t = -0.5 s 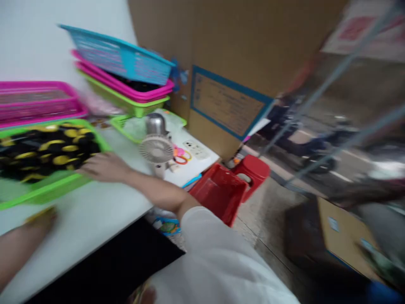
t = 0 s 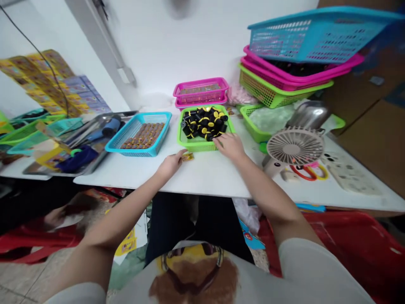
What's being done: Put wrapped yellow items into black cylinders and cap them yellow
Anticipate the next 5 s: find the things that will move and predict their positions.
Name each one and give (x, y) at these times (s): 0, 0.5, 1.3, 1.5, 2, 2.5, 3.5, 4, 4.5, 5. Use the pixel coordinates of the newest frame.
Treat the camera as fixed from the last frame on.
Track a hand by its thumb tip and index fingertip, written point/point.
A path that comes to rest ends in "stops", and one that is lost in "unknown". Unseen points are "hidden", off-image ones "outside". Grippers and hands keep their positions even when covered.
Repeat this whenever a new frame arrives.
yellow printed wrapper: hidden (200, 164) (209, 155) (209, 153) (203, 151) (199, 151) (194, 152) (196, 157) (180, 147) (165, 137)
black cylinder with yellow cap: hidden (208, 136) (207, 118) (206, 136) (206, 143) (203, 147) (195, 150) (196, 156) (196, 155) (167, 135)
left hand: (180, 160)/(185, 154) (201, 167)/(204, 157) (207, 157)/(208, 140) (206, 156)/(205, 138) (203, 154)/(199, 135) (207, 156)/(198, 134) (204, 154)/(201, 139) (205, 160)/(199, 144) (204, 157)/(197, 141) (174, 137)/(171, 134)
right hand: (214, 140)/(215, 144) (210, 134)/(210, 136) (200, 122)/(202, 116) (209, 136)/(205, 130) (207, 143)/(204, 139) (203, 153)/(200, 144) (196, 163)/(191, 149) (196, 167)/(194, 160) (199, 165)/(196, 159) (205, 145)/(203, 136)

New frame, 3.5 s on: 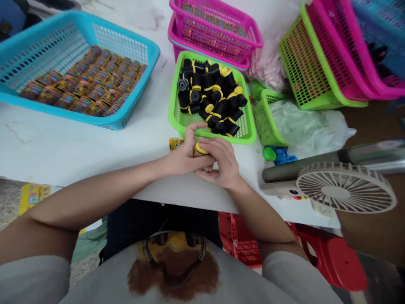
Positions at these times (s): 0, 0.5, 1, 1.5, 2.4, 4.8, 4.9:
stack of yellow printed wrappers: (175, 144) (175, 144) (175, 144) (175, 144) (175, 144) hidden (183, 156)
yellow printed wrapper: (197, 152) (196, 159) (175, 137) (145, 107) hidden hidden hidden
black cylinder with yellow cap: (201, 149) (198, 156) (199, 156) (152, 105) hidden hidden hidden
left hand: (217, 164)/(213, 131) (212, 169)/(210, 139) (217, 171)/(210, 137) (166, 115)/(162, 104) (69, 62)/(60, 61) unknown
right hand: (194, 167)/(195, 147) (192, 174)/(191, 159) (196, 168)/(194, 159) (213, 139)/(217, 125) (212, 136)/(209, 133) (211, 120)/(211, 109) (216, 118)/(218, 106)

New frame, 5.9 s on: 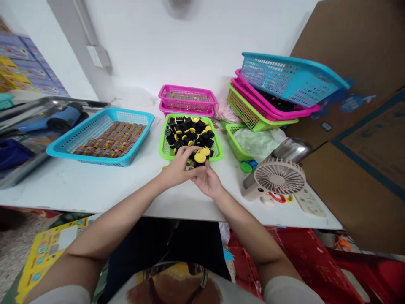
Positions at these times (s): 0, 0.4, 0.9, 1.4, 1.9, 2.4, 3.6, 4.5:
stack of yellow printed wrappers: (165, 169) (165, 169) (165, 169) (165, 169) (165, 169) (165, 169) (169, 171) (172, 173)
black cylinder with yellow cap: (199, 159) (189, 163) (174, 176) (178, 184) (183, 185) (182, 184) (184, 177) (184, 177)
black cylinder with yellow cap: (205, 153) (200, 159) (193, 179) (184, 179) (193, 178) stops
black cylinder with yellow cap: hidden hidden hidden (198, 182) (212, 163) (218, 165) (197, 171) hidden
left hand: (204, 168)/(202, 150) (196, 166)/(187, 157) (182, 181)/(177, 177) (187, 187)/(182, 182) (189, 189)/(187, 183) (185, 189)/(184, 179) (173, 181)/(172, 174) (169, 181)/(168, 181)
right hand: (201, 157)/(196, 157) (197, 164)/(195, 159) (189, 189)/(191, 178) (181, 186)/(183, 178) (215, 155)/(211, 150) (221, 156)/(218, 157) (183, 185)/(185, 175) (187, 180)/(185, 177)

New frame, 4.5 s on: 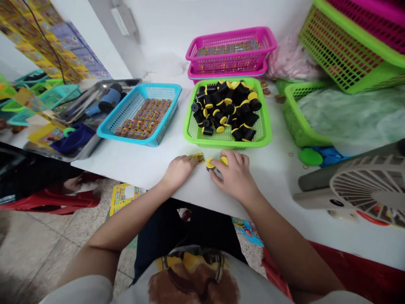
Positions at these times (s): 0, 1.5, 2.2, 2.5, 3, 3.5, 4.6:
black cylinder with yellow cap: hidden (226, 143) (216, 145) (214, 146) (205, 147) (205, 144) (195, 150)
yellow printed wrapper: hidden (213, 158) (209, 154) (208, 155) (195, 152) (195, 149) (194, 155)
left hand: (195, 165)/(194, 164) (206, 159)/(217, 145) (202, 151)/(213, 149) (201, 154)/(213, 150) (205, 158)/(201, 132) (206, 154)/(200, 124) (207, 163)/(205, 140)
right hand: (213, 167)/(211, 163) (233, 127)/(221, 122) (219, 135)/(211, 131) (213, 133)/(210, 146) (210, 151)/(202, 129) (200, 149)/(206, 137) (195, 162)/(188, 147)

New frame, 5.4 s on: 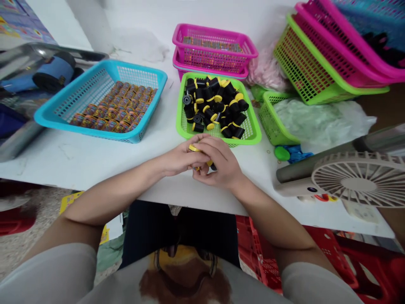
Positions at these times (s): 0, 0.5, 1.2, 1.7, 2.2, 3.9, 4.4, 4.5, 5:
black cylinder with yellow cap: (206, 163) (206, 163) (206, 163) (206, 163) (206, 163) (206, 163) (206, 162) (206, 163) (215, 146)
yellow printed wrapper: (197, 162) (192, 149) (192, 154) hidden hidden hidden hidden hidden hidden
left hand: (208, 162)/(212, 140) (208, 127)/(204, 135) (204, 158)/(195, 130) (206, 169)/(208, 138) (207, 158)/(194, 137) (157, 93)/(157, 91) (186, 171)/(193, 165) (185, 171)/(195, 163) (185, 167)/(199, 156)
right hand: (198, 164)/(192, 144) (200, 160)/(191, 155) (192, 160)/(185, 147) (191, 168)/(189, 154) (190, 164)/(184, 156) (216, 131)/(215, 126) (200, 169)/(205, 158) (203, 169)/(205, 159) (211, 149)/(216, 136)

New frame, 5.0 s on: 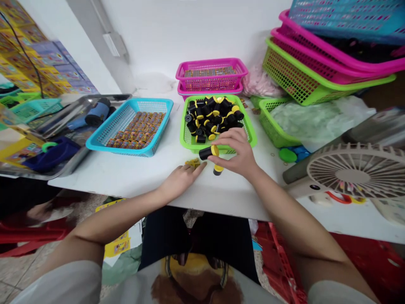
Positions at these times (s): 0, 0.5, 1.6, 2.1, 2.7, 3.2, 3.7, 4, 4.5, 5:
black cylinder with yellow cap: (209, 152) (232, 136) (221, 146) (213, 152) (207, 159) (202, 161) (202, 159) (204, 166) (208, 163) (211, 167)
yellow printed wrapper: hidden (209, 146) (212, 151) (206, 155) (206, 163) (201, 164) (200, 164) (202, 165) (204, 166) (206, 169)
left hand: (190, 173)/(203, 164) (213, 150)/(210, 147) (213, 155)/(216, 144) (217, 164)/(211, 130) (219, 172)/(224, 149) (216, 171)/(219, 143) (217, 164)/(208, 137) (219, 175)/(216, 143) (219, 174)/(216, 142) (221, 177)/(217, 155)
right hand: (207, 155)/(211, 144) (234, 141)/(236, 131) (219, 152)/(222, 142) (215, 157)/(213, 148) (205, 171)/(201, 153) (203, 169)/(197, 158) (204, 168)/(202, 160) (203, 176)/(203, 168) (206, 179)/(205, 161) (221, 155)/(217, 154)

